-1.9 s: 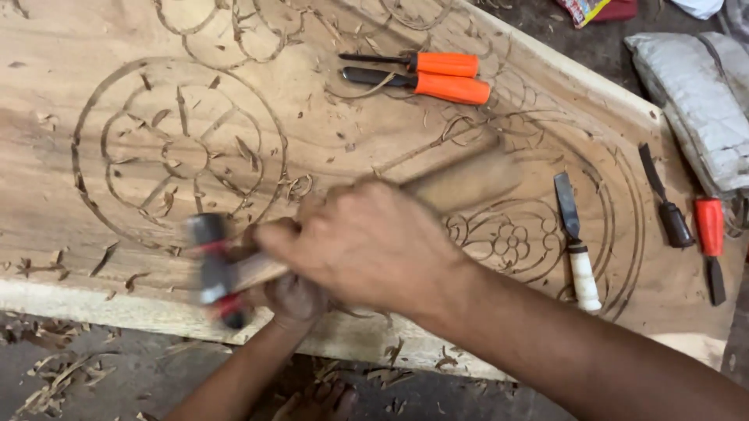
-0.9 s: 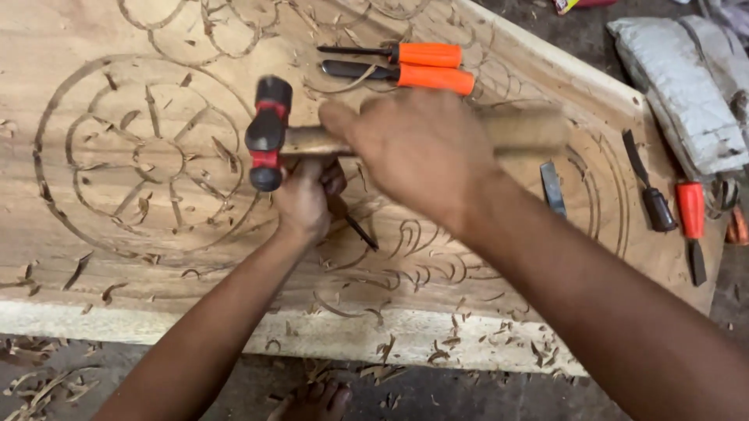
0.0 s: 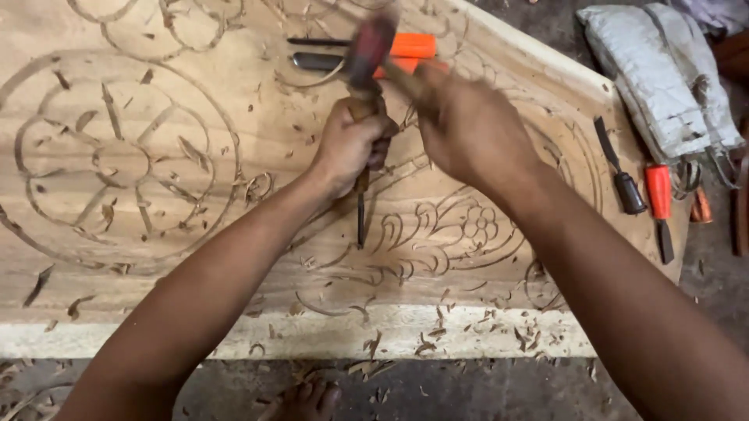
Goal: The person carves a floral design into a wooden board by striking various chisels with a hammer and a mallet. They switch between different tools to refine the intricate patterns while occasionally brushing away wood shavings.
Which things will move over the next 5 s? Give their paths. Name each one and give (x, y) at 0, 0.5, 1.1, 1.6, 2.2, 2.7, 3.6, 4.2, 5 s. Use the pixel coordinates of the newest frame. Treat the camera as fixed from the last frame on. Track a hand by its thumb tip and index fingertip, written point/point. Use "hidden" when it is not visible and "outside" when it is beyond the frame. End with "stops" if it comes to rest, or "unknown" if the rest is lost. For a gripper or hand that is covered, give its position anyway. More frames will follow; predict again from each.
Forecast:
red and black ball-peen hammer with wooden handle: (421, 91) (489, 85) (509, 133) (553, 175) (561, 200) (549, 229) (476, 266) stops
narrow chisel with wooden handle: (363, 178) (390, 175) (415, 193) (430, 201) (439, 212) (430, 220) (250, 297) (289, 255) (318, 317)
left hand: (391, 124)/(375, 135) (429, 126)/(420, 132) (465, 159)/(450, 163) (488, 182)/(477, 183) (494, 205)/(489, 206) (485, 232)/(486, 236) (353, 327)/(345, 311) (259, 257)/(260, 264) (318, 363)/(305, 368)
right hand: (440, 91)/(434, 79) (490, 107)/(484, 108) (522, 161)/(519, 159) (541, 152)/(554, 153) (544, 191)/(553, 189) (525, 235)/(529, 230) (465, 275)/(471, 270) stops

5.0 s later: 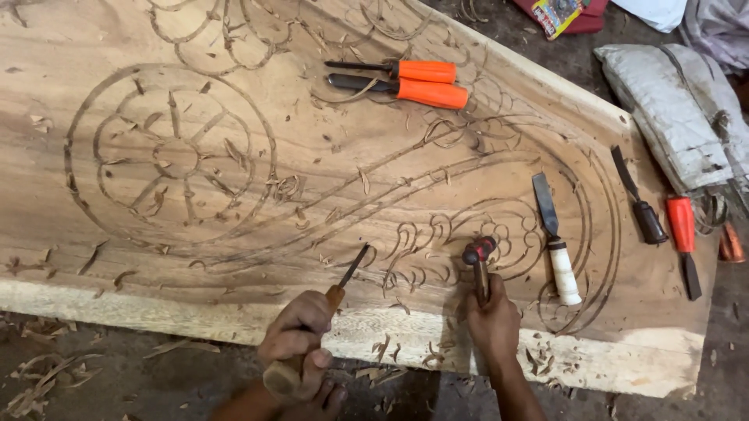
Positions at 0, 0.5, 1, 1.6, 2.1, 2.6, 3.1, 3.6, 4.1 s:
red and black ball-peen hammer with wooden handle: (483, 284) (484, 284) (302, 296) (300, 292) (276, 297) (313, 240) (275, 230) (320, 175) (281, 166)
narrow chisel with wooden handle: (330, 304) (340, 319) hidden hidden hidden hidden hidden hidden hidden
left hand: (326, 344)/(314, 350) (351, 358)/(336, 367) unknown
right hand: (474, 294)/(482, 289) (467, 281)/(467, 266) (291, 360)/(304, 331) (286, 324)/(286, 316) (262, 299)/(247, 305) (270, 259)/(269, 262) (253, 221)/(250, 217) (281, 172)/(281, 174) (257, 159)/(249, 152)

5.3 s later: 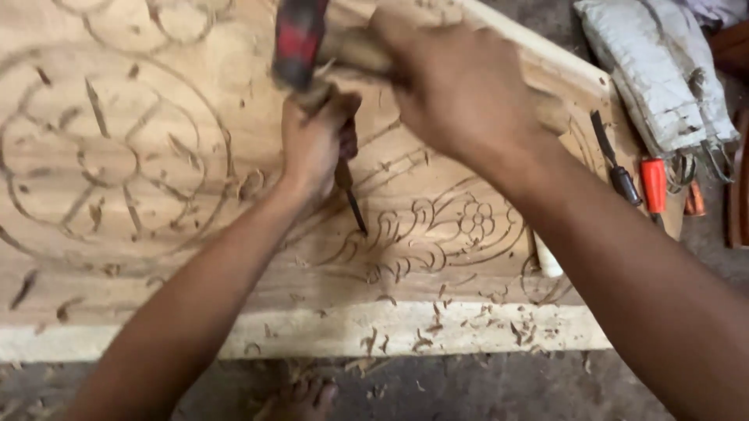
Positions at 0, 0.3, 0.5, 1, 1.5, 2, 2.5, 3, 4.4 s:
red and black ball-peen hammer with wooden handle: (398, 68) (433, 90) (439, 93) (491, 80) (510, 97) (523, 121) (546, 155) (558, 172) (482, 241)
narrow chisel with wooden handle: (343, 173) (357, 172) (373, 169) (392, 167) (409, 169) (417, 179) (431, 191) (443, 198) (125, 168)
left hand: (351, 101)/(337, 114) (378, 97)/(370, 102) (404, 98)/(392, 104) (433, 106)/(427, 114) (459, 114)/(456, 124) (473, 134)/(468, 139) (494, 154)/(486, 156) (508, 177)/(499, 179) (257, 149)/(226, 143)
right hand: (403, 76)/(383, 42) (431, 83)/(421, 63) (460, 88)/(445, 71) (502, 91)/(494, 84) (507, 115)/(506, 105) (527, 138)/(526, 139) (528, 160)/(537, 160) (527, 180)/(534, 177) (373, 296)/(382, 273)

